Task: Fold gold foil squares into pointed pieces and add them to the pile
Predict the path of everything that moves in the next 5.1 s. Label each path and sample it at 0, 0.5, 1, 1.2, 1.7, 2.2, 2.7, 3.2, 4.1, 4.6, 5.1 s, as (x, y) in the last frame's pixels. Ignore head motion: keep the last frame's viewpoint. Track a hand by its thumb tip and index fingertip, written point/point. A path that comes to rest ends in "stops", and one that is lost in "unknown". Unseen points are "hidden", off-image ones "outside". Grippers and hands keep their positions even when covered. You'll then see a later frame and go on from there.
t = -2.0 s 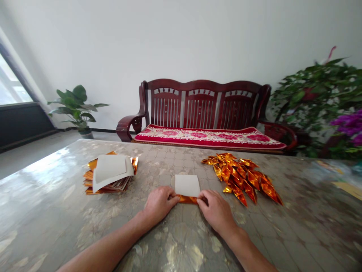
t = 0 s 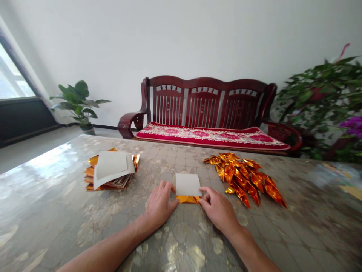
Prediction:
left hand: (175, 199)/(174, 193) (178, 201)/(190, 200) (186, 211)/(191, 206) (184, 206)/(186, 206) (179, 203)/(182, 205) (180, 199)/(175, 206) (180, 201)/(174, 204) (180, 202)/(173, 204) (187, 213)/(190, 211) (182, 211)/(190, 205) (178, 211)/(186, 202)
right hand: (203, 199)/(200, 191) (203, 199)/(199, 191) (203, 197)/(200, 199) (202, 197)/(202, 202) (202, 199)/(203, 204) (203, 200)/(205, 206) (205, 201)/(205, 207) (205, 202)/(205, 207) (205, 201)/(206, 206) (205, 199)/(197, 195) (186, 224)/(186, 197)

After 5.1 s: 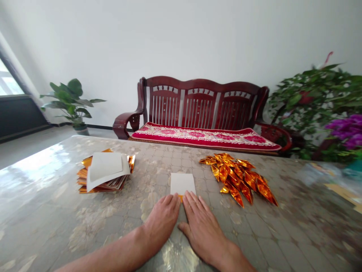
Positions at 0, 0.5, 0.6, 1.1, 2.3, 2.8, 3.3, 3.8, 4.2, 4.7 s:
left hand: (174, 212)/(182, 203) (168, 209)/(172, 205) (169, 207)/(172, 207) (173, 198)/(173, 198) (181, 194)/(181, 194) (180, 196)/(182, 197) (179, 197)/(178, 199) (181, 196)/(179, 200) (180, 194)/(179, 199) (177, 195)/(179, 198)
right hand: (182, 224)/(181, 197) (195, 216)/(191, 198) (197, 211)/(191, 199) (198, 200)/(194, 204) (189, 205)/(183, 196) (192, 198)/(191, 203) (193, 198)/(190, 202) (196, 198)/(193, 201) (195, 196)/(194, 200) (195, 196)/(191, 197)

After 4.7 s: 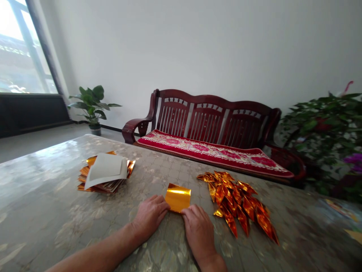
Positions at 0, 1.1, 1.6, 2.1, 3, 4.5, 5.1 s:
gold foil square with white backing: (178, 199) (179, 197) (178, 190) stops
left hand: (167, 209)/(169, 212) (169, 207)/(171, 211) (169, 196)/(167, 202) (169, 197)/(171, 202) (168, 196)/(169, 197) (167, 196)/(168, 194) (168, 196)/(167, 191)
right hand: (185, 213)/(181, 214) (188, 213)/(181, 210) (193, 199)/(188, 201) (184, 201)/(181, 201) (185, 202)/(183, 206) (182, 201)/(185, 205) (182, 201)/(185, 206)

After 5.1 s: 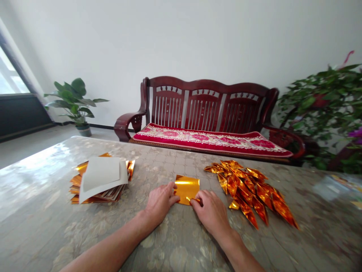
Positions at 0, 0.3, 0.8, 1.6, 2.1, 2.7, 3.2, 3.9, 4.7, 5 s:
left hand: (177, 195)/(176, 190) (177, 196)/(175, 189) (181, 199)/(181, 201) (180, 210)/(186, 206) (170, 207)/(173, 207) (177, 196)/(173, 195) (175, 196)/(176, 187) (181, 186)/(169, 171) (177, 200)/(178, 185) (175, 199)/(179, 185)
right hand: (194, 199)/(197, 203) (194, 199)/(198, 203) (196, 200)/(198, 198) (195, 199)/(198, 199) (200, 199)/(200, 200) (200, 199)/(200, 200) (200, 199)/(200, 200) (200, 199)/(200, 200) (200, 199)/(200, 197) (199, 198)/(200, 194)

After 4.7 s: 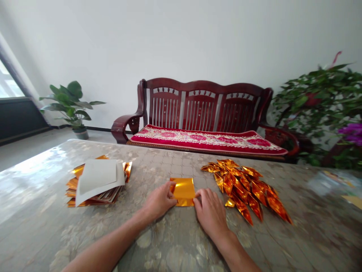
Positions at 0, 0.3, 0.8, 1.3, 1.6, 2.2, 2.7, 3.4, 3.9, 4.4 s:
gold foil square with white backing: (183, 192) (182, 189) (187, 184) (182, 187) (180, 192) (184, 193) (188, 196) stops
left hand: (174, 200)/(176, 185) (172, 199)/(176, 185) (183, 201)/(183, 188) (186, 207)/(189, 206) (188, 203)/(188, 202) (182, 198)/(185, 200) (177, 197)/(181, 197) (178, 203)/(176, 206) (179, 199)/(177, 204) (178, 196)/(173, 201)
right hand: (197, 198)/(197, 196) (196, 197)/(197, 193) (194, 194)/(195, 191) (190, 201)/(188, 195) (194, 198)/(190, 198) (195, 198)/(191, 199) (203, 198)/(194, 196) (193, 204)/(191, 205) (194, 202)/(192, 205) (196, 199)/(197, 205)

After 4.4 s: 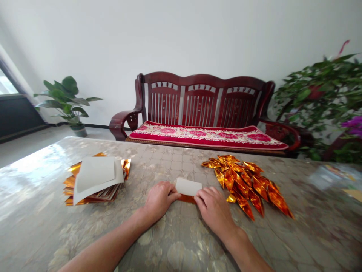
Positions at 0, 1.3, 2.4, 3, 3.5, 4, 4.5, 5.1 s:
gold foil square with white backing: (188, 190) (188, 189) (187, 188) (188, 190) (188, 188) (186, 187) (184, 180) (188, 181)
left hand: (178, 193)/(174, 198) (181, 190)/(173, 192) (182, 206)/(188, 201) (175, 205)/(178, 202) (174, 188)/(173, 189) (175, 189)/(176, 184) (179, 185)/(172, 170) (183, 190)/(177, 174)
right hand: (197, 195)/(198, 201) (196, 194)/(197, 197) (194, 196)/(194, 197) (200, 199)/(200, 206) (204, 198)/(199, 204) (201, 199)/(197, 204) (199, 194)/(200, 189) (201, 191)/(201, 192)

